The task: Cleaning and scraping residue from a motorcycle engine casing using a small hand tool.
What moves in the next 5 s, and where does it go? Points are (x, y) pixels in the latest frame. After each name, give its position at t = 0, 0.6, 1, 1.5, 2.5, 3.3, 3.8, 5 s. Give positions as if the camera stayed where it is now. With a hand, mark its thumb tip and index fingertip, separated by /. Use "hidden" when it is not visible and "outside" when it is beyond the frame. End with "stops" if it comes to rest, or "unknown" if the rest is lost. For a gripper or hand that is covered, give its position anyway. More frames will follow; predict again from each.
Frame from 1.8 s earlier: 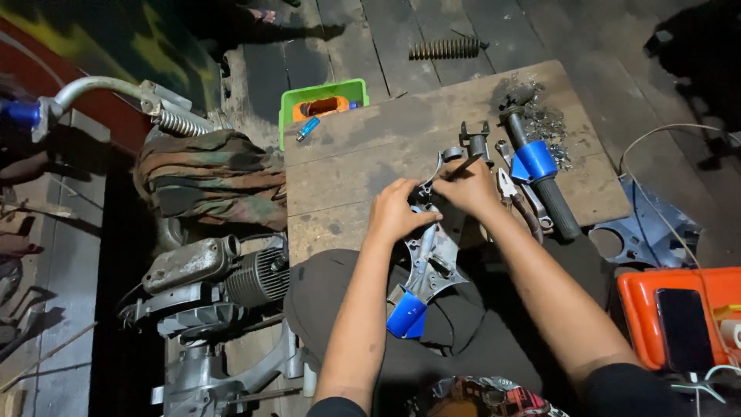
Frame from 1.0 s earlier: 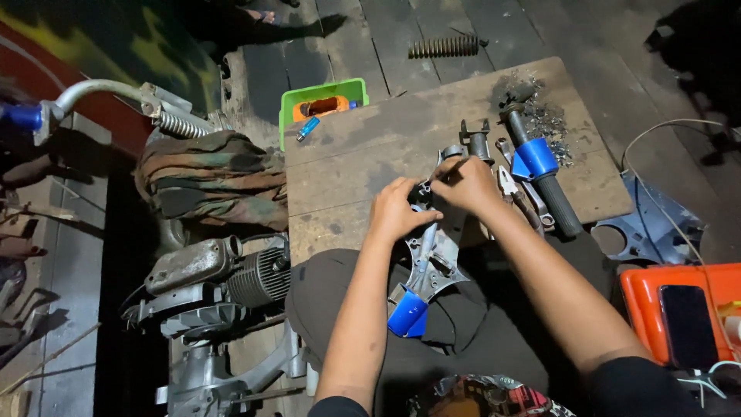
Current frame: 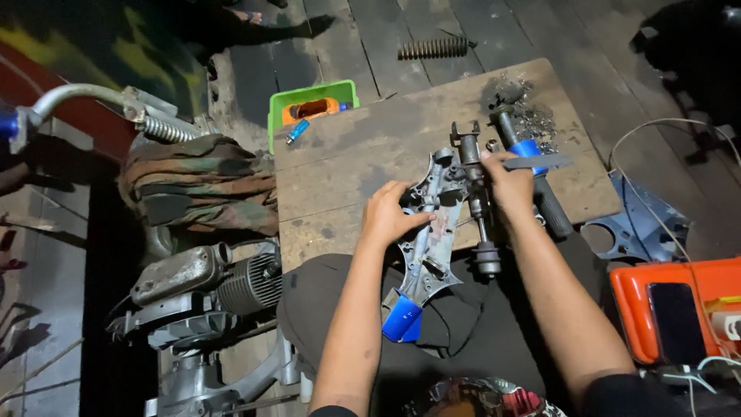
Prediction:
flat dark metal file: (528, 163) (524, 145) (528, 154) (534, 167) (447, 175) (479, 201) (453, 158) (469, 152)
left hand: (428, 221)/(411, 187) (429, 221)/(410, 188) (428, 221)/(409, 188) (427, 213)/(409, 185) (416, 198)/(394, 159) (414, 198)/(410, 187) (412, 193)/(407, 191) (409, 189)/(407, 188)
right hand: (482, 156)/(487, 157) (508, 136)/(510, 128) (500, 148)/(492, 137) (504, 152)/(507, 152) (423, 166)/(425, 162) (453, 192)/(454, 185) (440, 170)/(446, 177) (443, 163)/(447, 165)

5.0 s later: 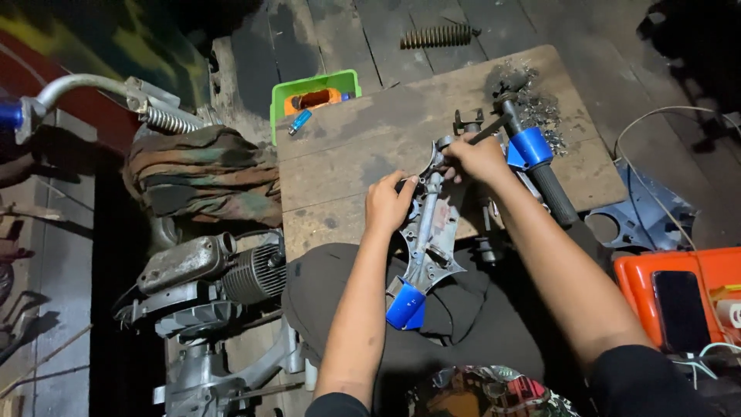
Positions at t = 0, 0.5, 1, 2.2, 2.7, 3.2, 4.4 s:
flat dark metal file: (472, 141) (456, 139) (463, 139) (459, 140) (422, 151) (456, 135) (436, 138)
right hand: (446, 153)/(450, 155) (442, 149)/(451, 152) (450, 149)/(445, 158) (437, 142)/(446, 162) (414, 163)/(426, 164) (437, 142)/(442, 155) (422, 147)/(433, 156)

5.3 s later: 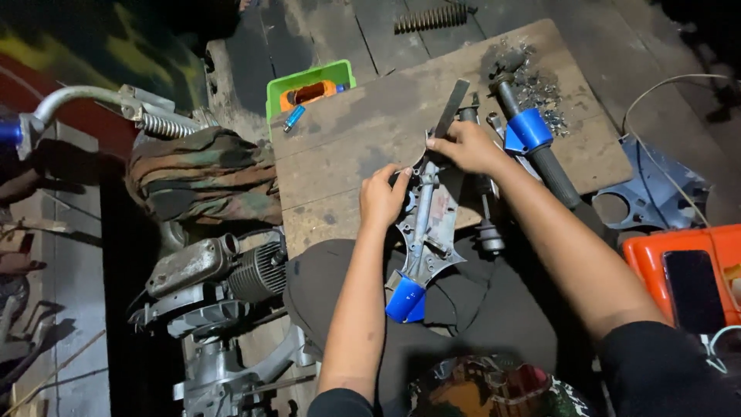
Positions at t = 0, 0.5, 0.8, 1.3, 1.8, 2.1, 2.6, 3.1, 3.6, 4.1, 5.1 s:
flat dark metal file: (442, 126) (437, 125) (441, 130) (444, 129) (484, 127) (458, 141) (429, 167) (426, 156) (429, 153) (427, 149) (412, 174)
pliers with brown handles: (496, 185) (496, 185) (496, 185) (496, 185) (496, 185) (496, 185) (496, 185) (508, 171) (510, 174) (486, 161) (446, 130)
left hand: (407, 171)/(404, 171) (406, 173)/(404, 173) (407, 172)/(405, 173) (406, 172)/(404, 173) (406, 174)/(404, 174) (411, 166)/(404, 174) (428, 182)/(421, 176) (410, 174)/(412, 169) (428, 174)/(420, 172) (420, 172)/(424, 174) (403, 168)/(426, 168)
right hand: (431, 147)/(441, 147) (424, 145)/(438, 148) (426, 146)/(440, 155) (428, 147)/(441, 154) (453, 131)/(455, 131) (443, 152)/(440, 140) (443, 157)/(440, 128) (495, 176)/(503, 165) (507, 181)/(522, 171) (506, 138)/(502, 131) (450, 141)/(452, 113)

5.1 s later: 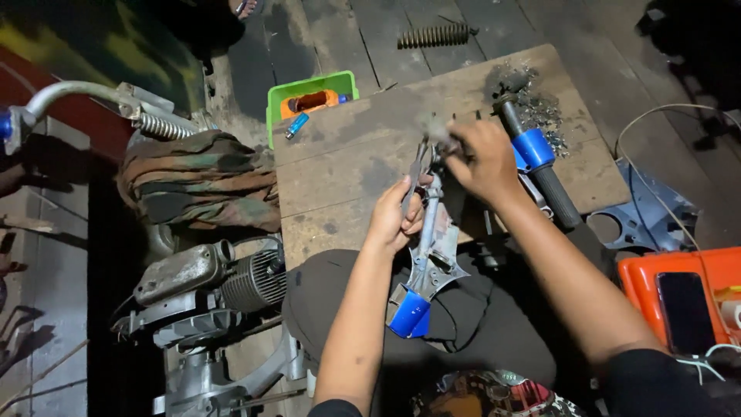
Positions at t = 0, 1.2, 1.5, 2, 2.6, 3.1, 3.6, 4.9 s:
flat dark metal file: (413, 183) (410, 169) (414, 173) (491, 200) (476, 164) (473, 158) (471, 162) (465, 155)
pliers with brown handles: (452, 141) (499, 178) (502, 183) stops
left hand: (405, 177)/(428, 177) (400, 174)/(423, 174) (417, 189)/(427, 183) (416, 193)/(417, 187) (405, 178)/(404, 185) (404, 179)/(404, 186) (404, 179)/(404, 185) (398, 176)/(402, 190)
right hand: (452, 152)/(455, 125) (492, 189)/(507, 168) (487, 191)/(499, 166) (471, 189)/(467, 184) (463, 147)/(458, 164) (463, 143)/(454, 163) (458, 144)/(450, 164) (454, 142)/(448, 154)

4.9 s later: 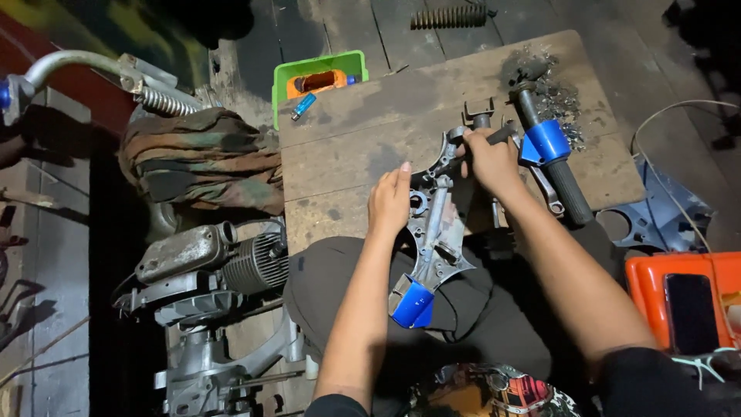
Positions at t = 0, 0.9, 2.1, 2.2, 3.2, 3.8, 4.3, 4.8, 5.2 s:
flat dark metal file: (476, 148) (470, 150) (478, 177) (482, 169) (484, 180) (483, 185) (466, 181) (486, 187) (474, 182)
right hand: (466, 134)/(458, 147) (455, 136)/(451, 143) (449, 168)/(459, 174) (451, 164)/(460, 172) (456, 165)/(466, 179) (454, 169)/(473, 181) (441, 166)/(462, 179) (458, 168)/(472, 183) (449, 159)/(462, 181)

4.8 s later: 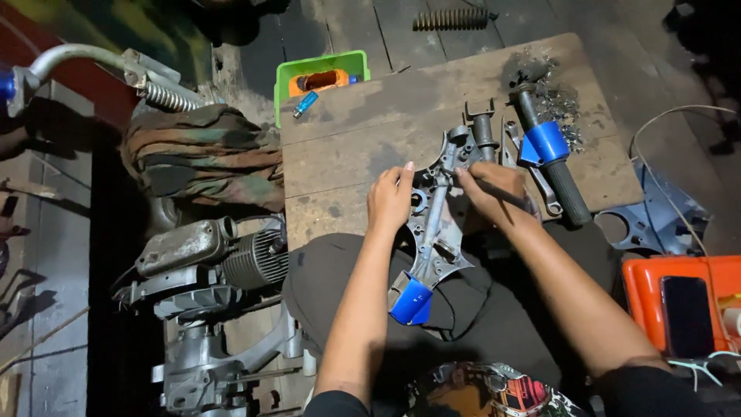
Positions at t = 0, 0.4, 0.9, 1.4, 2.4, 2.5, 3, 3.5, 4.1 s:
flat dark metal file: (489, 189) (477, 183) (492, 166) (481, 182) (475, 181) (460, 180) (491, 170) (448, 172) (468, 175)
right hand: (461, 169)/(475, 184) (452, 160)/(465, 182) (464, 154)/(467, 174) (458, 159)/(469, 184) (451, 164)/(465, 182) (448, 172)/(462, 184) (459, 157)/(468, 178) (436, 165)/(448, 172) (448, 161)/(458, 178)

